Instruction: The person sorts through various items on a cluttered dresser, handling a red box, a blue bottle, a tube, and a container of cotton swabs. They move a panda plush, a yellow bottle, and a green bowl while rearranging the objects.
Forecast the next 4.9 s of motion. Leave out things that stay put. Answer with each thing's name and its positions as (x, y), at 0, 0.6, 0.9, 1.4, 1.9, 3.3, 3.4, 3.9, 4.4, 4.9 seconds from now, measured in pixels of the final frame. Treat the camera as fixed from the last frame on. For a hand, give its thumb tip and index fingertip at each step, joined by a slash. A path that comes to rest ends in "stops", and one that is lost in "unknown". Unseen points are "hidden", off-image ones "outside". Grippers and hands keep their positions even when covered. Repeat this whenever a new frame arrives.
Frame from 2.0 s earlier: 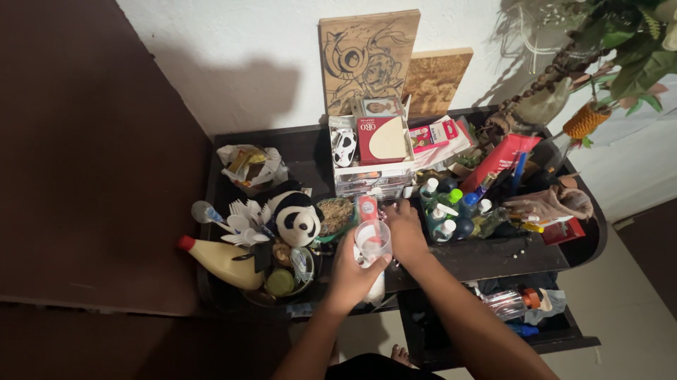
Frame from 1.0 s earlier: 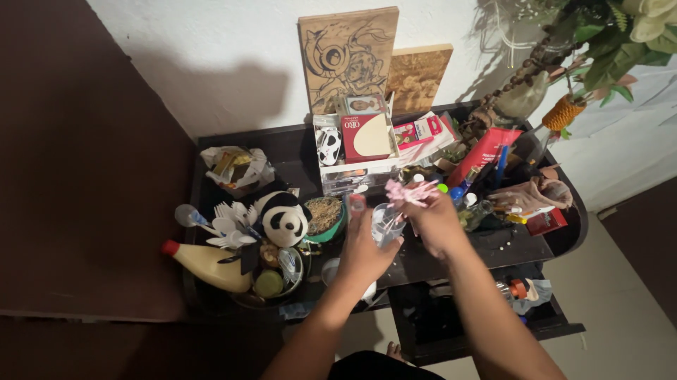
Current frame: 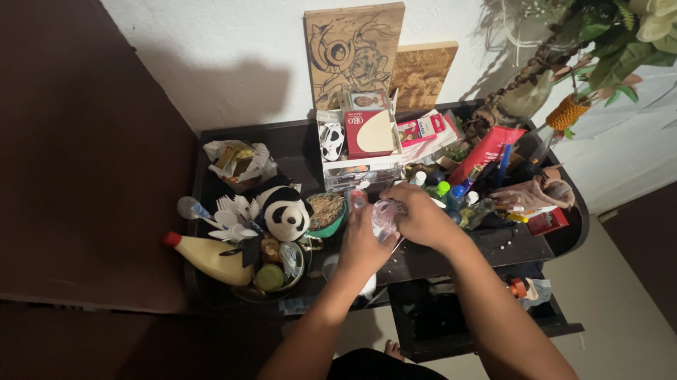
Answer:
clear plastic cotton swab container: (385, 220) (383, 216) (376, 213) (364, 215) (376, 215) (391, 222) (392, 222) (376, 214) (368, 214) (375, 217)
bunch of pink cotton swabs: (387, 215) (383, 215) (376, 210) (364, 213) (376, 213) (391, 222) (393, 221) (376, 214) (370, 214) (376, 217)
left hand: (397, 235)/(372, 202) (397, 232)/(371, 202) (392, 227)/(366, 199) (382, 226)/(352, 201) (390, 230)/(362, 197) (401, 239)/(378, 206) (402, 239)/(380, 205) (391, 229)/(365, 199) (384, 229)/(363, 205) (390, 230)/(366, 199)
right hand: (399, 216)/(385, 198) (399, 200)/(393, 190) (420, 190)/(408, 176) (372, 224)/(379, 197) (368, 228)/(365, 212) (413, 215)/(407, 212) (405, 210)/(402, 207) (392, 247)/(390, 223) (392, 246)/(394, 236) (432, 238)/(438, 241)

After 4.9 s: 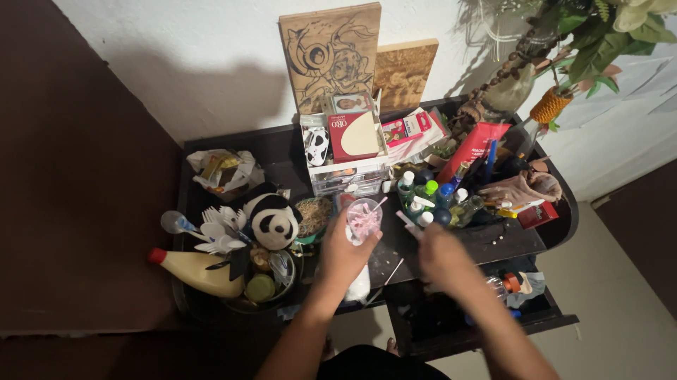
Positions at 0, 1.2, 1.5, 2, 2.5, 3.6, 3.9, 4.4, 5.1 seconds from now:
clear plastic cotton swab container: (363, 220) (383, 232) (374, 225) (372, 230) (375, 228) (353, 222) (360, 221) (371, 219) (370, 221)
bunch of pink cotton swabs: (364, 220) (383, 230) (374, 223) (372, 229) (375, 227) (352, 220) (360, 221) (371, 219) (370, 220)
left hand: (379, 232)/(353, 202) (399, 248)/(375, 215) (389, 241)/(365, 213) (388, 243)/(365, 217) (389, 243)/(377, 215) (370, 230)/(350, 211) (376, 232)/(355, 210) (385, 231)/(364, 208) (385, 233)/(360, 207)
right hand: (422, 237)/(428, 239) (390, 226)/(384, 215) (414, 205)/(411, 204) (409, 245)/(409, 237) (409, 228)/(408, 213) (366, 243)/(363, 229) (380, 243)/(378, 234) (382, 262)/(379, 247) (406, 266)/(395, 254)

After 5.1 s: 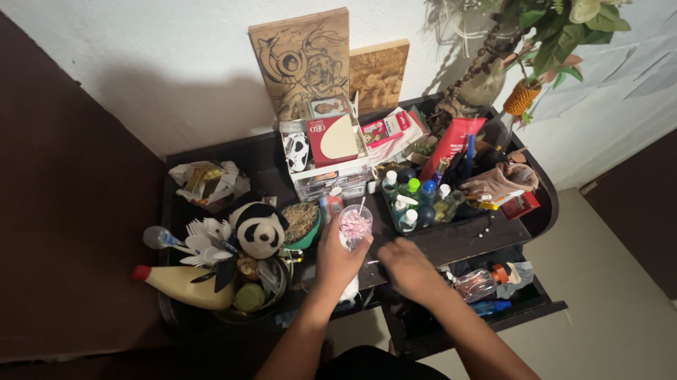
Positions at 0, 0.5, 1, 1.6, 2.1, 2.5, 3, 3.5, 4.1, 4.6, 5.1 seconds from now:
clear plastic cotton swab container: (354, 225) (383, 236) (429, 266) (521, 234) (507, 222) stops
bunch of pink cotton swabs: (354, 224) (384, 234) (449, 234) (522, 233) (509, 221) stops
clear perfume bottle with orange cap: (478, 284) (478, 284) (478, 284) (478, 284) (484, 288) (491, 250) (479, 232) (483, 226) stops
small blue bottle: (490, 308) (490, 308) (490, 308) (490, 308) (490, 308) (490, 308) (490, 308) (490, 308) (509, 306) (454, 235) (466, 234)
left hand: (370, 236)/(344, 212) (392, 252)/(375, 218) (445, 278)/(441, 240) (468, 273)/(462, 248) (464, 272)/(460, 257) (462, 267)/(461, 248) (467, 265)/(460, 240) (474, 259)/(467, 240) (448, 257)/(442, 248) (441, 259)/(434, 247) (392, 247)/(392, 242)
right hand: (394, 268)/(382, 257) (398, 246)/(395, 211) (445, 265)/(443, 240) (513, 242)/(561, 217) (487, 283)/(504, 281) (493, 259)/(504, 242) (480, 245)/(506, 220) (498, 269)/(505, 255) (517, 304)/(511, 287) (467, 244)/(469, 229) (456, 242)/(464, 223)

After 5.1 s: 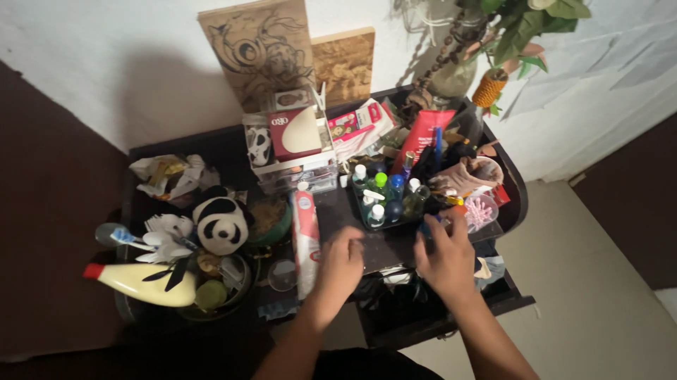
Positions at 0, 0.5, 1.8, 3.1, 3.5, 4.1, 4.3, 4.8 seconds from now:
pink and white tube-shaped pack: (307, 242) (329, 230) (363, 100) stops
green bowl with brown filling: (268, 220) (268, 220) (268, 220) (268, 220) (276, 227) (323, 213) (324, 209) (304, 206)
panda plush: (219, 222) (219, 222) (219, 222) (219, 222) (219, 222) (219, 222) (219, 222) (238, 215)
left hand: (356, 240)/(358, 236) (324, 265)/(305, 256) (306, 140)/(319, 126) (286, 254)/(294, 258) (291, 261)/(289, 257) (301, 251)/(295, 243) (291, 257)/(278, 250) (259, 243)/(264, 219)
right hand: (418, 236)/(425, 216) (349, 262)/(353, 227) (311, 155)/(295, 136) (316, 171)/(320, 170) (292, 228)/(294, 220) (337, 223)/(342, 219) (339, 219)/(343, 216) (341, 238)/(349, 226)

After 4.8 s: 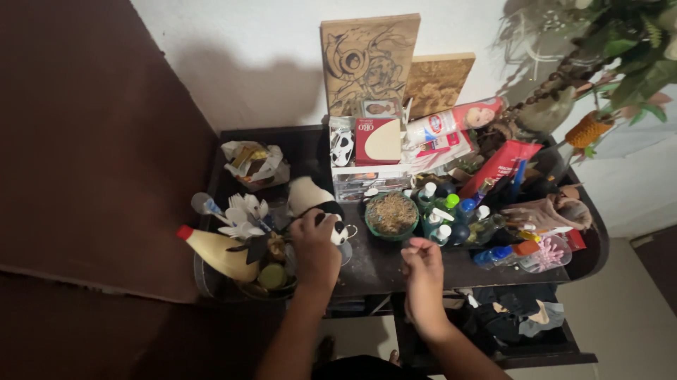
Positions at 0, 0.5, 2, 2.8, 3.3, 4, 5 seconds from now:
panda plush: (315, 208) (423, 140) (449, 149) stops
round metal tray of small items: (271, 268) (271, 268) (271, 268) (271, 268) (269, 255) (278, 256) (325, 247)
round clear plastic lid: (342, 252) (342, 252) (342, 252) (342, 252) (330, 251) (329, 236) (369, 252)
beaded keychain with charms: (347, 232) (347, 232) (347, 232) (324, 211) (328, 233) (332, 225) (371, 258)
left hand: (325, 238)/(335, 216) (430, 214)/(443, 195) (260, 257)/(259, 252) (251, 291)/(251, 289) (257, 282)/(246, 278) (266, 279)/(247, 273) (308, 266)/(288, 250)
right hand: (404, 248)/(411, 238) (436, 166)/(441, 148) (342, 220)/(334, 209) (334, 201)/(330, 203) (332, 255)/(337, 233) (339, 233)/(331, 207) (376, 250)/(379, 234)

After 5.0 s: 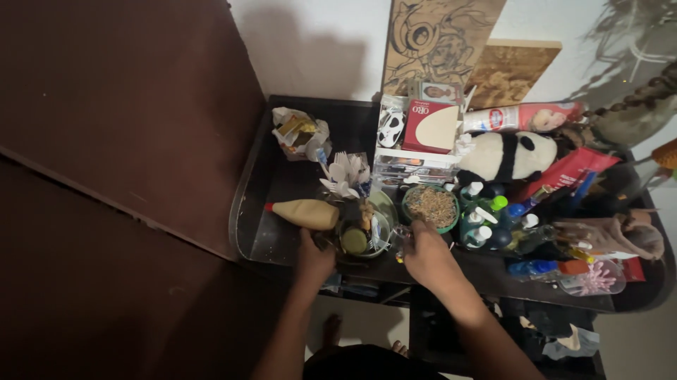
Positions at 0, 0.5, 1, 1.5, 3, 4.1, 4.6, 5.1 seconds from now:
yellow bottle with red cap: (305, 213) (305, 213) (296, 186) (279, 143) (280, 150) stops
round clear plastic lid: (400, 241) (409, 237) (417, 231) (408, 229) (420, 244) (438, 242) (451, 247) (463, 240)
beaded keychain with charms: (401, 247) (410, 245) (414, 243) (400, 238) (417, 249) (443, 250) (457, 257) (464, 251)
left hand: (334, 242)/(316, 224) (331, 230)/(324, 227) (305, 193)/(287, 179) (281, 152)/(271, 132) (334, 152)/(332, 135) (416, 22)/(414, 21) (426, 80)/(434, 70) (462, 85)/(458, 57)
right hand: (407, 240)/(412, 225) (415, 241)/(421, 215) (424, 236)/(426, 226) (411, 232)/(416, 225) (425, 246)/(426, 242) (450, 248)/(449, 243) (465, 253)/(464, 250) (478, 251)/(477, 246)

